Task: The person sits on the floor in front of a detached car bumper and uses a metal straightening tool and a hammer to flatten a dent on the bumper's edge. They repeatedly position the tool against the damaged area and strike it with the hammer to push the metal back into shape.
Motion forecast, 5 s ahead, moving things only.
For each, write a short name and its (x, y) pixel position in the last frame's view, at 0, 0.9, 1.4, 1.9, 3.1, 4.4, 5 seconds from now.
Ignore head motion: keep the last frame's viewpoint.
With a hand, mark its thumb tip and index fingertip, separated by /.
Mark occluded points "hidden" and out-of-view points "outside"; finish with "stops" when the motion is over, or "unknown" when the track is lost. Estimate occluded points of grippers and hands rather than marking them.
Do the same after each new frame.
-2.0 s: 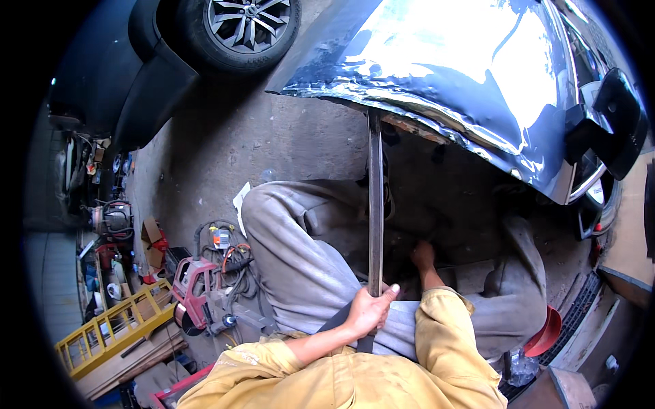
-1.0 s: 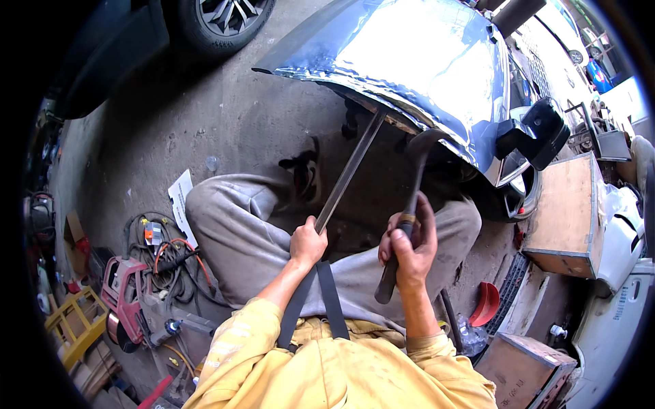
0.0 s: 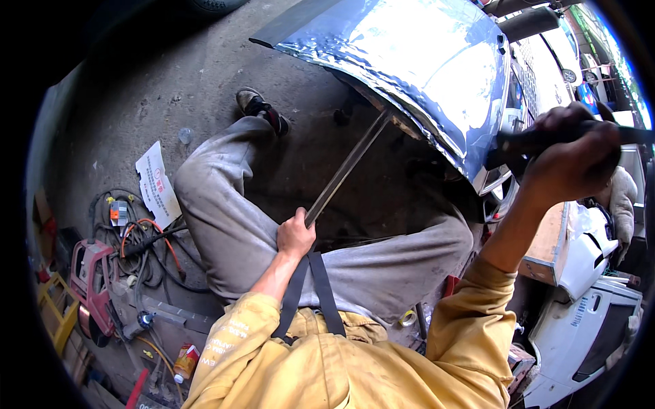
long flat metal pry bar: (347, 167) (352, 166) (348, 172) (352, 167) (339, 178) (342, 164) (342, 168)
body hammer with pointed head: (573, 135) (401, 116) (383, 99) (427, 85) (368, 83) (509, 92) (407, 189)
right hand: (594, 119)/(561, 108) (415, 111)/(421, 116) (397, 88)/(404, 94) (418, 97)/(423, 101) (367, 103)/(377, 114) (486, 106)/(474, 117) (397, 193)/(389, 206)

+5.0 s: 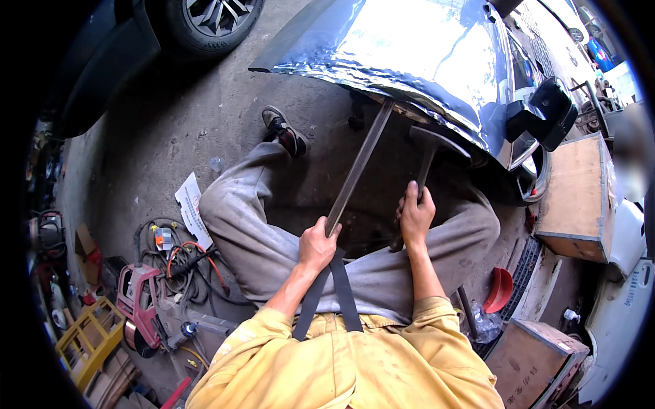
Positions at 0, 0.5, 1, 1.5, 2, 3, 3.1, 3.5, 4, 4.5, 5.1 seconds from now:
long flat metal pry bar: (358, 167) (364, 163) (360, 168) (368, 182) (327, 266) (403, 146) (401, 147) (399, 152) (398, 154) (384, 152) (377, 149)
body hammer with pointed head: (423, 176) (410, 176) (392, 200) hidden hidden hidden hidden hidden hidden hidden hidden
left hand: (340, 225)/(329, 227) (336, 220)/(323, 223) (341, 227)/(327, 231) (354, 241)/(340, 249) (297, 296)/(289, 294) (360, 80)/(368, 88) (351, 76)/(361, 83) stops
right hand: (412, 181)/(408, 196) (401, 182)/(396, 197) (392, 185)/(387, 194) (385, 157)/(365, 159) (348, 221)/(359, 196) (402, 178)/(405, 182) (398, 178)/(404, 179) (398, 178)/(404, 176) (397, 188)/(403, 190) (377, 181)/(383, 181) (371, 178)/(378, 178)

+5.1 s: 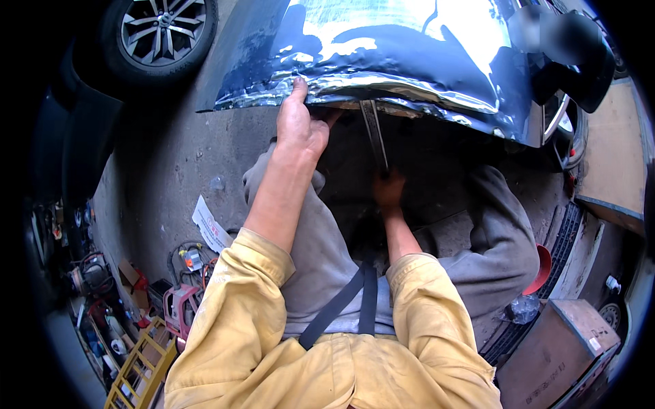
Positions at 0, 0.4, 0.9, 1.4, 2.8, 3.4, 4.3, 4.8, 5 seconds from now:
long flat metal pry bar: (376, 138) (383, 139) (424, 187) (443, 206) (423, 253) stops
slip-joint pliers: hidden hidden hidden hidden (381, 226) (381, 226) (391, 130) (390, 111) (393, 115)
left hand: (298, 77)/(315, 75) (330, 97)/(344, 107) (358, 73)/(366, 88) (360, 82)/(357, 101) (364, 247)/(367, 254) (348, 244)/(356, 246) (383, 121)/(380, 111) (392, 119)/(395, 119) (395, 113)/(396, 122)
right hand: (377, 170)/(385, 168) (382, 181)/(390, 184) (410, 215)/(413, 218) (419, 236)/(421, 240) (373, 238)/(374, 240) (373, 244)/(369, 243) (387, 150)/(398, 152) (410, 139)/(412, 136) (402, 144)/(418, 142)

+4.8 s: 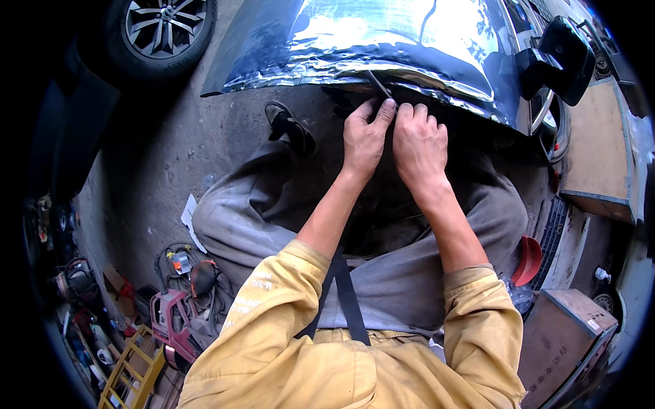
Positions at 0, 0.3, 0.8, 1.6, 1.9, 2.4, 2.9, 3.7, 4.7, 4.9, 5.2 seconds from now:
slip-joint pliers: (388, 96) (390, 100) (393, 104) (383, 133) (381, 127) (391, 123) (395, 107) (396, 103) (407, 110) stops
left hand: (391, 100)/(393, 103) (394, 96)/(394, 106) (398, 100)/(396, 112) (370, 140)/(365, 161) (375, 134)/(373, 152) (396, 125)/(395, 142) (404, 108)/(401, 127) (404, 105)/(395, 121) (323, 45)/(318, 48) stops
right hand: (406, 122)/(408, 120) (398, 128)/(412, 126) (401, 135)/(420, 137) (416, 142)/(419, 151) (410, 141)/(411, 152) (410, 136)/(409, 148) (414, 117)/(407, 121) (412, 137)/(420, 134) (403, 130)/(416, 142) (406, 128)/(421, 141) (409, 120)/(431, 136)

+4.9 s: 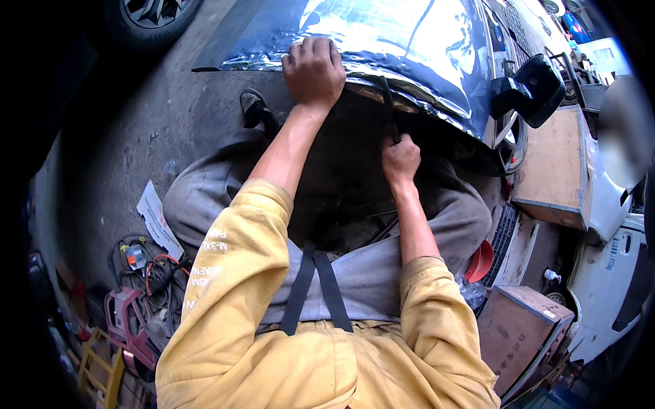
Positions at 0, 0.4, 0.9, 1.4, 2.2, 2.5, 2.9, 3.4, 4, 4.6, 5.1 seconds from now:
slip-joint pliers: (392, 115) (392, 111) (391, 109) (380, 121) (386, 144) (379, 135) (381, 126) (380, 107) stops
left hand: (332, 43)/(326, 44) (333, 45)/(326, 44) (331, 44)/(323, 43) (323, 55)/(322, 54) (364, 132)/(366, 135) (375, 135)/(382, 136) (378, 123)/(374, 138) (385, 110)/(373, 126) (387, 111)/(377, 127) (389, 112)/(379, 127) (391, 114)/(387, 127)
right hand: (385, 131)/(396, 144) (391, 124)/(406, 141) (395, 126)/(407, 138) (374, 140)/(379, 157) (391, 159)/(370, 166) (368, 155)/(360, 166) (376, 144)/(380, 156) (375, 140)/(381, 139) (378, 143)/(384, 139) (375, 133)/(384, 141) (376, 137)/(381, 143)

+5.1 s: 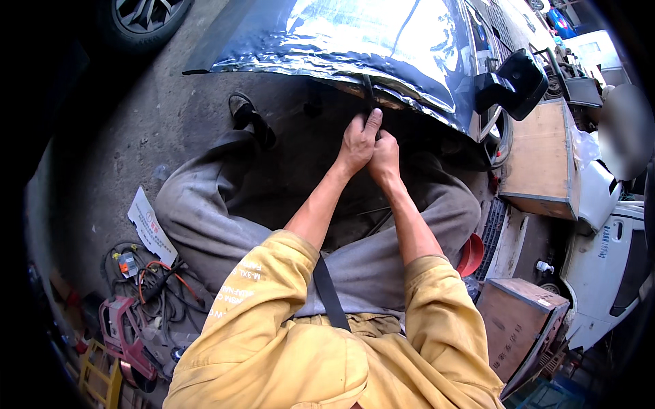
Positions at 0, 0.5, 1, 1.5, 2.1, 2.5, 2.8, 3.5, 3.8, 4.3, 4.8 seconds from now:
slip-joint pliers: (372, 105) (371, 104) (361, 108) (376, 103) (363, 106) (371, 104) (370, 104) (373, 103) (373, 107) (390, 104) (377, 106)
left hand: (378, 110)/(375, 124) (377, 105)/(378, 122) (372, 113)/(360, 129) (379, 105)/(383, 128) (369, 111)/(364, 129) (383, 108)/(370, 128) (380, 108)/(368, 126) (384, 105)/(370, 125) (394, 124)/(388, 138) (405, 111)/(406, 127) (394, 116)/(381, 134)
right hand: (364, 133)/(369, 140) (360, 131)/(358, 135) (351, 130)/(352, 140) (368, 131)/(366, 131) (354, 136)/(351, 144) (374, 137)/(380, 141) (369, 138)/(372, 141) (372, 134)/(381, 144) (371, 135)/(375, 140) (392, 141)/(388, 149) (379, 138)/(379, 139)

